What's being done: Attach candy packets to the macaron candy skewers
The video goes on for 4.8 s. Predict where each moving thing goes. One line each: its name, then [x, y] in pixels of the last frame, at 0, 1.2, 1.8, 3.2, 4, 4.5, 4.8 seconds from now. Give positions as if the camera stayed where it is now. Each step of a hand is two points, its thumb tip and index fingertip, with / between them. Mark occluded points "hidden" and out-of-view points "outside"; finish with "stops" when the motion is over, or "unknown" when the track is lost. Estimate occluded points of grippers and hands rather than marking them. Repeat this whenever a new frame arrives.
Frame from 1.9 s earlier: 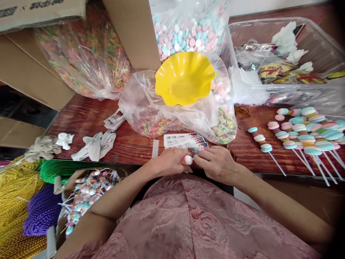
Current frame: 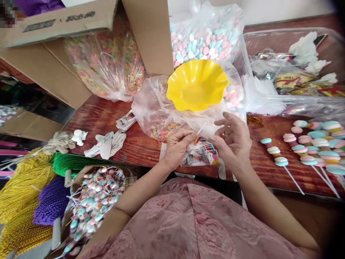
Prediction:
pastel macaron candy skewer: [190, 146] [179, 161] [200, 159] [210, 153] [198, 151] [191, 173] [189, 180]
clear printed candy wrapper: [190, 147] [178, 163] [199, 161] [210, 155] [196, 155] [188, 174] [185, 180]
gold twist tie: [196, 137] hidden hidden [210, 143] [202, 144] [207, 166] [209, 177]
left hand: [198, 135]/[196, 137] [194, 151]/[188, 157] [203, 160]/[195, 165] [213, 147]/[211, 152] [206, 148]/[203, 156] [208, 176]/[205, 175] [207, 191]/[205, 188]
right hand: [205, 139]/[208, 123] [199, 149]/[190, 147] [206, 157]/[203, 156] [228, 149]/[220, 146] [205, 154]/[205, 155] [213, 176]/[209, 178] [214, 190]/[206, 191]

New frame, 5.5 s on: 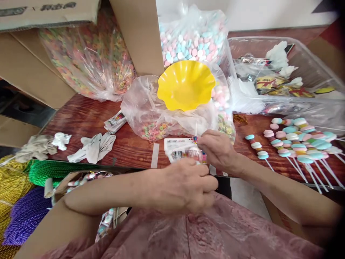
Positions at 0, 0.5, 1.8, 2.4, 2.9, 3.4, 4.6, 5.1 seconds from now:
pastel macaron candy skewer: [194, 152] [176, 154] hidden hidden hidden hidden hidden hidden
clear printed candy wrapper: [190, 153] [175, 158] hidden hidden hidden hidden hidden hidden
gold twist tie: [195, 140] [178, 146] hidden hidden hidden hidden hidden hidden
pastel macaron candy skewer: [257, 147] [257, 147] [260, 144] [259, 146] [259, 146] [259, 146] [256, 148] [261, 132]
pink macaron candy piece: [274, 126] [274, 126] [274, 126] [274, 126] [274, 126] [251, 124] [242, 131] [241, 132]
left hand: [202, 177]/[195, 187] [182, 150]/[188, 131] [189, 154]/[190, 153] [188, 154]/[196, 149] [190, 155]/[196, 149] [191, 154]/[196, 149] [190, 156]/[192, 154] [189, 153]/[192, 147]
right hand: [200, 149]/[199, 154] [183, 148]/[182, 151] [265, 147]/[259, 146] [299, 142]/[293, 148] unknown

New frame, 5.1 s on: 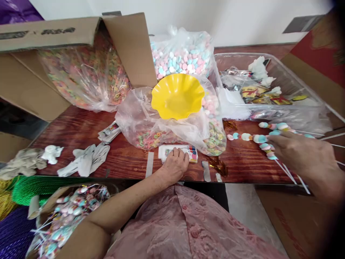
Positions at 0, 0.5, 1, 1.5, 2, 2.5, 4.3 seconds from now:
pastel macaron candy skewer: [247, 137] [241, 132] [240, 130] [238, 133] [235, 133] [232, 133] hidden
left hand: [182, 161]/[185, 154] [181, 161]/[185, 154] [182, 161]/[188, 153] [183, 161]/[188, 153] [184, 159]/[186, 155] [181, 158]/[181, 160] [178, 153]/[175, 155]
right hand: [269, 143]/[267, 143] [266, 129]/[260, 132] [265, 126]/[257, 128] [258, 129]/[255, 130] [253, 127]/[251, 131] [250, 125]/[245, 128] unknown

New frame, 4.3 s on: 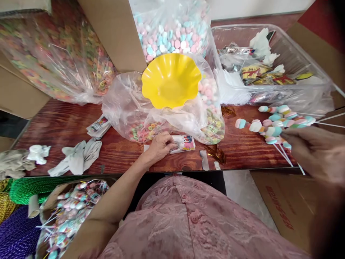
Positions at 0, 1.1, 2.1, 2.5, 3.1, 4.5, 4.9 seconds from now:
pastel macaron candy skewer: hidden [215, 151] [201, 149] [198, 146] [191, 147] [183, 151] [180, 154]
pink macaron candy piece: hidden [200, 147] [187, 150] [185, 145] hidden hidden hidden
clear printed candy wrapper: [177, 143] [177, 144] [176, 144] [175, 145] [175, 144] [169, 161] [168, 160]
left hand: [175, 145]/[172, 147] [177, 146]/[172, 147] [175, 147]/[174, 151] [175, 149]/[174, 152] [176, 150]/[174, 151] [176, 167]/[189, 141] [179, 159]/[184, 134]

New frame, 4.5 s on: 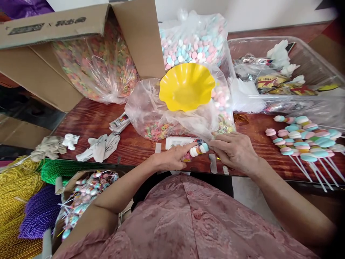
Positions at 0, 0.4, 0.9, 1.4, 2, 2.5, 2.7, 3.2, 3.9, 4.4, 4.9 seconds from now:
pastel macaron candy skewer: [194, 151] [190, 153] [193, 154] [195, 150] [193, 152] [193, 154] [196, 152] [196, 154] [196, 156] [196, 158] [191, 159]
clear printed candy wrapper: [180, 158] [178, 158] [170, 161] [178, 150] [184, 155] [177, 167] [176, 167] [176, 167] [182, 157] [186, 159] [183, 159]
left hand: [186, 165]/[200, 143] [189, 159]/[196, 135] [189, 170]/[193, 136] [191, 158]/[184, 154] [197, 164]/[190, 157] [204, 175]/[199, 161] [199, 174]/[199, 158] [200, 173]/[204, 154] [185, 158]/[183, 157] [195, 168]/[189, 158] [196, 172]/[186, 161]
right hand: [215, 146]/[211, 149] [212, 152]/[210, 156] [214, 153]/[207, 154] [218, 151]/[213, 151] [212, 150]/[211, 153] [215, 147]/[211, 151] [216, 145]/[213, 148] [218, 150]/[217, 155] [215, 158]/[213, 159] [218, 155]/[217, 159] [219, 163]/[215, 166]

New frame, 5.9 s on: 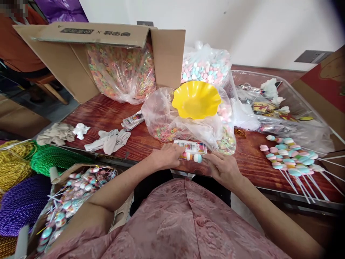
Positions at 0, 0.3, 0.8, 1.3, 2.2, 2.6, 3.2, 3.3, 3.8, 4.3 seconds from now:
pastel macaron candy skewer: [189, 156] [188, 158] [190, 157] [195, 134] [186, 133] [185, 136] [184, 138] [185, 137] [188, 136] [182, 131]
clear printed candy wrapper: [182, 156] [179, 156] [172, 155] [179, 118] [176, 121] [173, 125] [175, 126] [177, 125] [181, 122] [174, 121]
left hand: [184, 164]/[183, 158] [192, 171]/[192, 165] [189, 161]/[198, 152] [191, 116]/[194, 124] [178, 106]/[182, 119] [167, 109]/[175, 121] [177, 113]/[182, 126] [181, 113]/[184, 127] [186, 120]/[190, 130] [179, 111]/[179, 121]
right hand: [209, 160]/[202, 159] [209, 160]/[204, 162] [201, 159]/[199, 163] [204, 149]/[202, 148] [196, 148]/[193, 148] [197, 151]/[193, 151] [191, 150]/[193, 158] [192, 150]/[191, 155] [190, 145]/[190, 152] [195, 150]/[191, 149]

